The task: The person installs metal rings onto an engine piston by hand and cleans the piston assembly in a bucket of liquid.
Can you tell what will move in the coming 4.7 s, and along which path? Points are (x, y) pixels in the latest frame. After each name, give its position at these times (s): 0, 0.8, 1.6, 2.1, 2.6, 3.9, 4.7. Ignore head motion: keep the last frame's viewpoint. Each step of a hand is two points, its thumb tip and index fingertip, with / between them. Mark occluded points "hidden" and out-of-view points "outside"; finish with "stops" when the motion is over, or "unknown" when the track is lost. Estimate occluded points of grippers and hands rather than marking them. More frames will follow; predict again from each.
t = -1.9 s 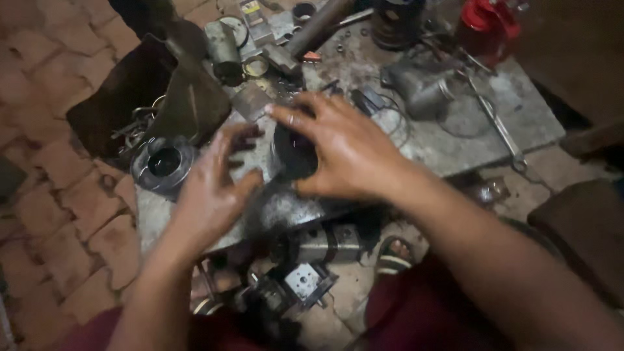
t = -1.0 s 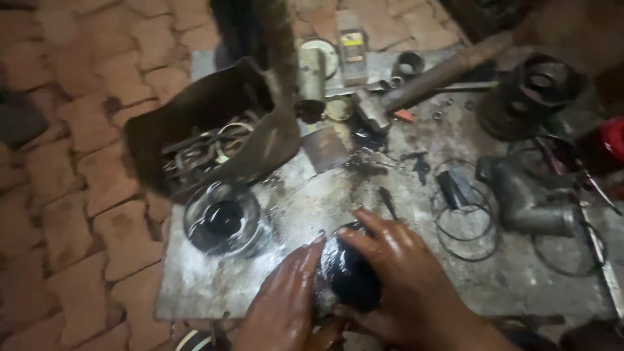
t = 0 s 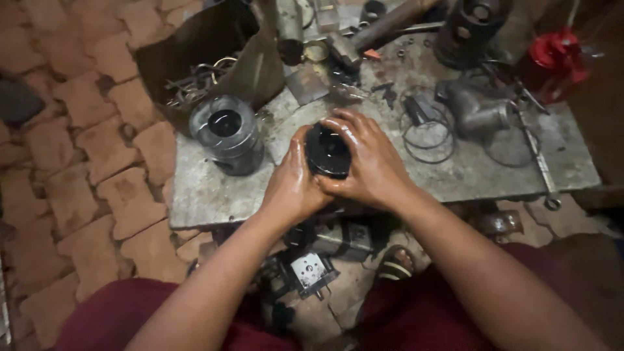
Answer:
dark oily engine piston: (329, 153) (335, 141) (352, 135) (352, 132) (344, 133) (326, 141) (332, 142)
small dark piece of sandpaper: (419, 109) (405, 101) (442, 68) (383, 115) (387, 107) (363, 140) (372, 137)
left hand: (339, 181)/(310, 121) (329, 179)/(297, 118) (366, 170)/(325, 110) (367, 164)/(332, 109) (357, 168)/(320, 107) (340, 173)/(324, 113) (341, 173)/(331, 113)
right hand: (323, 183)/(327, 124) (409, 101)/(424, 83) (444, 64)/(447, 61) (380, 121)/(383, 108) (390, 107)/(395, 109) (356, 131)/(366, 135) (362, 128)/(372, 130)

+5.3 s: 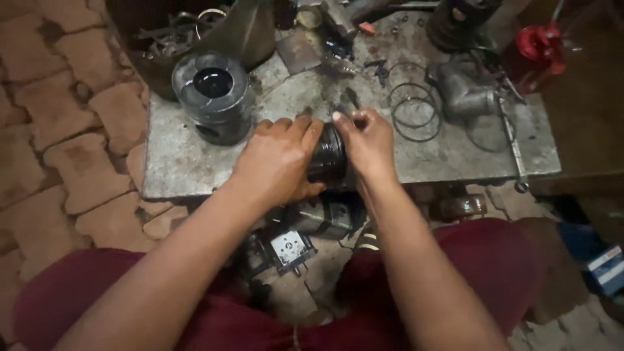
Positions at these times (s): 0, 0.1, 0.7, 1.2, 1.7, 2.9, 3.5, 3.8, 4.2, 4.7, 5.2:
dark oily engine piston: (314, 153) (313, 149) (303, 156) (295, 158) (306, 161) (304, 154) (304, 155) (303, 151) (306, 151) (309, 145) (309, 152)
small dark piece of sandpaper: (351, 121) (354, 136) (354, 119) (347, 159) (344, 181) (321, 167) (322, 169) (314, 170) (336, 163) hidden hidden
left hand: (315, 189)/(315, 124) (315, 185)/(313, 123) (308, 190)/(318, 119) (301, 205)/(259, 118) (318, 206)/(282, 119) (324, 182)/(285, 113) (324, 184)/(287, 112) (319, 187)/(287, 112) (332, 191)/(284, 115) (335, 195)/(279, 114) (331, 203)/(286, 115)
right hand: (338, 114)/(345, 120) (341, 136)/(350, 138) (352, 123)/(355, 113) (354, 164)/(348, 145) (354, 165)/(346, 148) (325, 171)/(326, 170) (323, 171)/(328, 164) (318, 167)/(323, 164) (334, 173)/(337, 156) (335, 156)/(334, 149) (341, 155)/(342, 149)

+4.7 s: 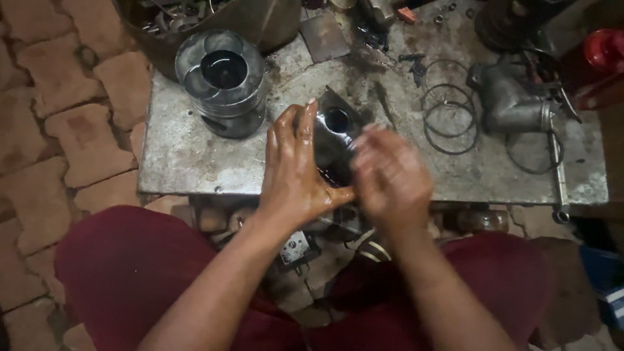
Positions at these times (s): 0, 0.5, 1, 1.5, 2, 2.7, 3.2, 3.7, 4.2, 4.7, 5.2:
dark oily engine piston: (335, 137) (335, 144) (336, 144) (336, 146) (332, 148) (329, 151) (327, 149) (325, 152) (323, 149) (329, 149) (339, 144)
left hand: (356, 190)/(308, 103) (351, 198)/(315, 104) (353, 198)/(313, 102) (343, 192)/(318, 101) (351, 199)/(322, 112) (349, 206)/(300, 118) (354, 207)/(324, 119) (346, 204)/(329, 124) (343, 192)/(326, 121) (349, 196)/(329, 118) (353, 194)/(305, 114)
right hand: (362, 152)/(362, 144) (369, 152)/(370, 145) (369, 174)/(368, 163) (346, 175)/(353, 176) (358, 155)/(359, 156) (370, 162)/(370, 160) (364, 169)/(362, 167) (358, 157)/(363, 158) (347, 179)/(348, 177) (366, 145)/(364, 148) (375, 147)/(373, 144)

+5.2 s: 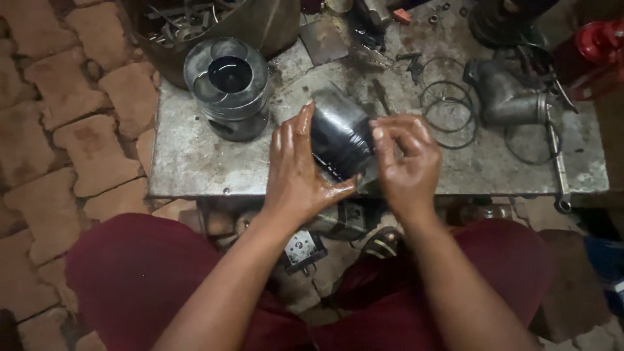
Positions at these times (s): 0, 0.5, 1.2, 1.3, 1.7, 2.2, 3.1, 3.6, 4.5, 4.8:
small dark piece of sandpaper: (371, 164) hidden hidden hidden (372, 168) (377, 167) (385, 164) (368, 166) hidden hidden
left hand: (354, 183)/(306, 104) (353, 179)/(312, 95) (356, 189)/(312, 99) (355, 188)/(310, 98) (352, 186)/(310, 100) (338, 176)/(315, 94) (358, 191)/(301, 101) (350, 185)/(304, 103) (343, 164)/(310, 94) (344, 165)/(312, 86)
right hand: (375, 135)/(373, 132) (353, 158)/(353, 153) (354, 155)/(354, 149) (351, 158)/(352, 151) (371, 138)/(370, 135) (349, 161)/(352, 157) (390, 128)/(386, 132) (366, 135)/(367, 132) (350, 168)/(350, 161) (349, 163)/(350, 159)

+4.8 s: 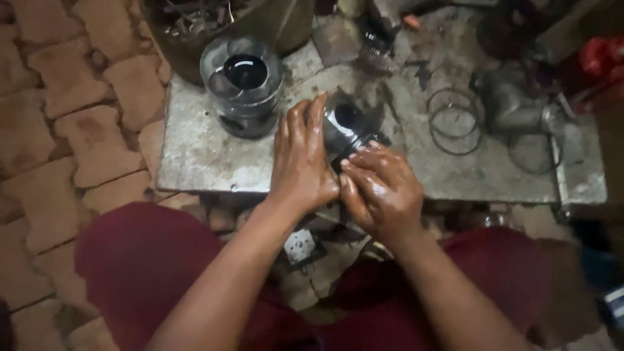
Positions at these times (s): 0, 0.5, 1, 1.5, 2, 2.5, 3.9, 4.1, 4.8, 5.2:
dark oily engine piston: (347, 130) (342, 129) (348, 131) (345, 129) (349, 126) (345, 133) (345, 146) (344, 150) (347, 148) (347, 146)
small dark piece of sandpaper: hidden (376, 165) (377, 165) (378, 164) (391, 144) (402, 128) (386, 156) stops
left hand: (350, 166)/(321, 87) (361, 176)/(314, 91) (348, 158)/(326, 83) (362, 178)/(319, 92) (347, 168)/(330, 84) (361, 179)/(311, 94) (350, 193)/(324, 96) (349, 200)/(330, 99) stops
right hand: (357, 164)/(359, 160) (367, 134)/(366, 129) (359, 157)/(361, 150) (365, 134)/(365, 138) (360, 156)/(359, 150) (422, 116)/(412, 120) (379, 146)/(373, 130) (361, 166)/(355, 151) (374, 143)/(372, 132) (369, 147)/(367, 137)

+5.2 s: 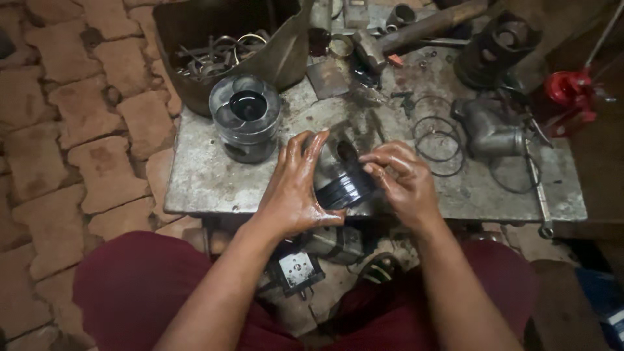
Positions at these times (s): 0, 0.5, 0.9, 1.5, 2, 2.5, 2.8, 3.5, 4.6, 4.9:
dark oily engine piston: (340, 171) (333, 176) (339, 173) (336, 173) (336, 166) (329, 166) (328, 169) (331, 166) (319, 157) (324, 159)
left hand: (344, 221)/(325, 129) (344, 222)/(327, 130) (344, 222)/(324, 128) (341, 219)/(323, 129) (341, 211)/(318, 123) (341, 203)/(319, 123) (337, 209)/(313, 121) (334, 205)/(311, 123) (326, 198)/(298, 119) (332, 201)/(307, 121)
right hand: (360, 171)/(357, 162) (350, 183)/(342, 173) (364, 169)/(362, 160) (354, 181)/(351, 171) (376, 166)/(374, 157) (362, 179)/(351, 165) (364, 166)/(360, 155) (367, 154)/(363, 146) (347, 169)/(342, 157) (348, 169)/(341, 156)

